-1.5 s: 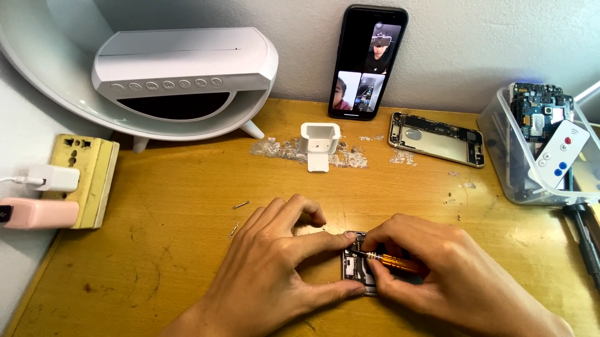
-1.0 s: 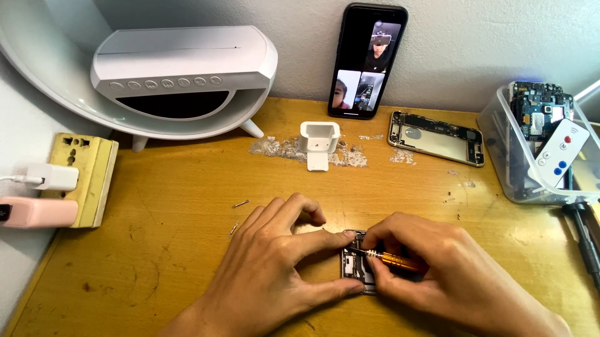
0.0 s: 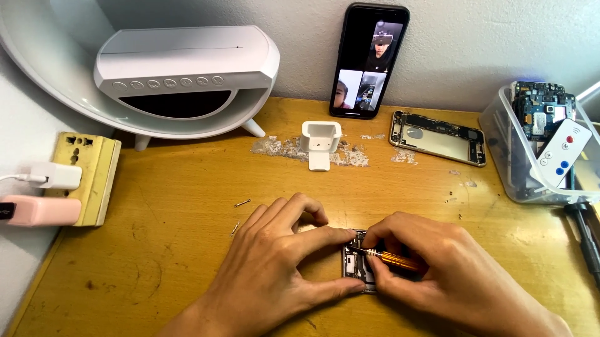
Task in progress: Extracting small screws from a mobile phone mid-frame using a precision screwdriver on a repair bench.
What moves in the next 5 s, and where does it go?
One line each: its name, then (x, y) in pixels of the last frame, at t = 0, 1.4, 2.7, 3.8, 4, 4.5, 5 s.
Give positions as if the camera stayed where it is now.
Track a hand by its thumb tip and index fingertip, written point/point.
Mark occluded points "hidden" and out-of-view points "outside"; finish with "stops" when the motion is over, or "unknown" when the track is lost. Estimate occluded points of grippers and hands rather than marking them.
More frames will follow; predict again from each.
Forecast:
gold precision screwdriver: (393, 258) (395, 260) (397, 254) (404, 249) (403, 250) (425, 243) (460, 207)
left hand: (364, 289)/(355, 240) (340, 248)/(335, 236) (324, 229)/(317, 196) (339, 223)/(318, 173) (336, 220)/(320, 174) (352, 238)/(330, 191) (361, 307)/(356, 230)
right hand: (372, 264)/(368, 255) (370, 265)/(365, 255) (375, 259)/(372, 248) (376, 251)/(371, 239) (375, 250)/(370, 241) (391, 238)/(390, 225) (432, 221)/(419, 173)

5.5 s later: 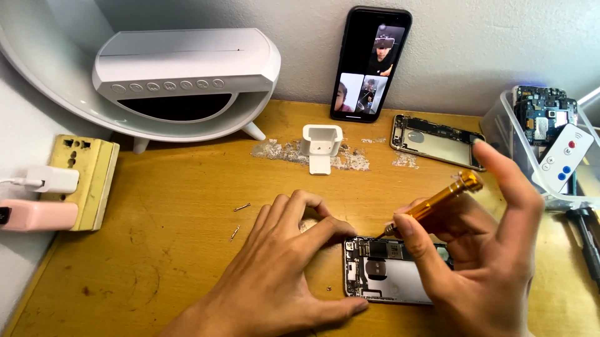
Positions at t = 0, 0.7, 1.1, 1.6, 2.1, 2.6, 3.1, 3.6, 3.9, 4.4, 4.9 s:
gold precision screwdriver: (427, 207) (405, 219) (404, 220) (395, 232) (389, 232) (394, 230) (393, 226) (395, 228) (396, 224) (419, 221) (419, 221)
left hand: (364, 309)/(355, 239) (362, 307)/(352, 238) (362, 307)/(352, 240) (363, 308)/(354, 237) (363, 307)/(362, 232) (363, 307)/(350, 244) (363, 307)/(353, 237) (364, 307)/(350, 239) (362, 306)/(350, 239) (356, 269)/(348, 236) (334, 242)/(330, 228)
right hand: (400, 225)/(481, 149) (380, 230)/(422, 183) (380, 231)/(422, 185) (365, 234)/(409, 201) (369, 243)/(390, 201) (374, 233)/(393, 200) (377, 240)/(396, 188) (369, 236)/(398, 191) (372, 237)/(403, 184) (384, 235)/(445, 182) (387, 229)/(438, 185)

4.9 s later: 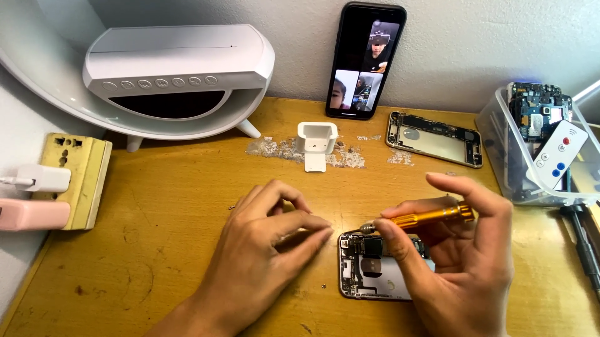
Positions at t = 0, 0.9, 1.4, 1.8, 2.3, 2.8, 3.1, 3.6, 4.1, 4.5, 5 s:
left hand: (330, 240)/(326, 227) (325, 226)/(329, 214) (330, 225)/(333, 212) (328, 224)/(333, 209) (329, 229)/(334, 210) (328, 236)/(331, 208) (322, 234)/(325, 197) (322, 224)/(319, 182) (318, 222)/(319, 183) (317, 221)/(316, 201) (316, 220)/(314, 219)
right hand: (383, 227)/(433, 183) (385, 223)/(431, 180) (386, 223)/(431, 180) (387, 222)/(435, 177) (387, 222)/(433, 179) (389, 222)/(437, 177) (387, 222)/(435, 177) (387, 222)/(434, 178) (388, 221)/(437, 176) (388, 221)/(437, 175) (393, 219)/(441, 175)

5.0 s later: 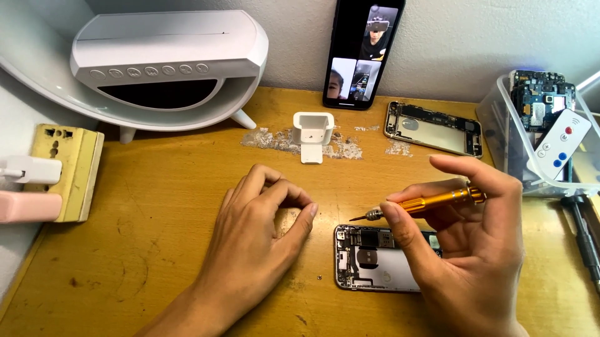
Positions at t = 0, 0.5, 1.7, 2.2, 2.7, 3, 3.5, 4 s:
gold precision screwdriver: (420, 204) (419, 204) (413, 208) (470, 190) (439, 216) (443, 211) (440, 212) (429, 211)
left hand: (312, 211)/(310, 210) (313, 212)/(311, 210) (323, 226)/(318, 216) (338, 244)/(325, 213) (360, 297)/(352, 227) (359, 294)/(356, 226) stops
right hand: (389, 210)/(439, 164) (389, 210)/(440, 163) (383, 216)/(439, 158) (441, 183)/(519, 139) (409, 218)/(468, 167) (413, 212)/(463, 171) (404, 216)/(453, 174) (398, 227)/(427, 172)

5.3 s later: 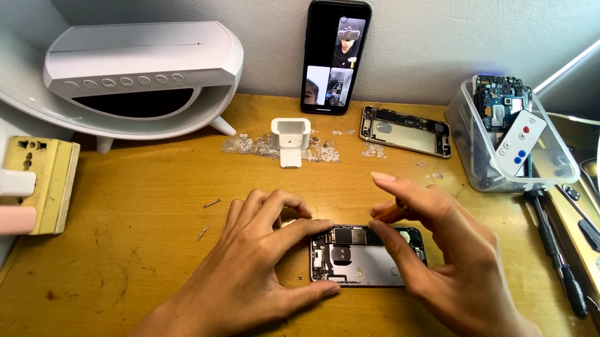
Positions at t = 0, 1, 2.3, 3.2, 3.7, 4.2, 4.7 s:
gold precision screwdriver: (391, 214) (401, 206) (397, 210) (402, 206) stops
right hand: (374, 230)/(383, 178) (383, 226)/(405, 165) (377, 230)/(392, 173) (382, 227)/(401, 167) (381, 224)/(398, 170) stops

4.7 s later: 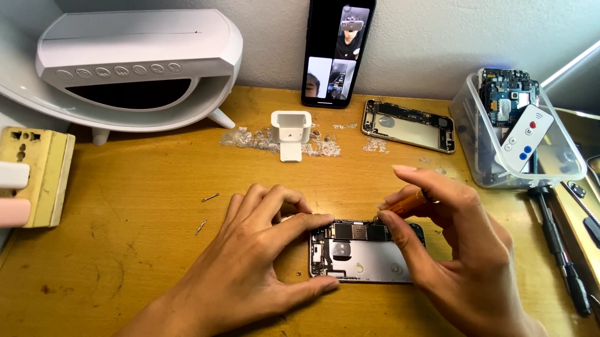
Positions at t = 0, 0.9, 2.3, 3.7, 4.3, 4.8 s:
gold precision screwdriver: (405, 204) (397, 205) (364, 213) (405, 200) (440, 200) (435, 199)
left hand: (334, 288)/(332, 222) (334, 289)/(332, 220) (327, 249)/(319, 197) (310, 228)/(310, 202) (331, 261)/(332, 221) (330, 261)/(333, 221)
right hand: (385, 220)/(404, 168) (385, 226)/(395, 166) (349, 227)/(370, 236) (383, 207)/(415, 177) (414, 193)/(446, 165) (409, 196)/(440, 168)

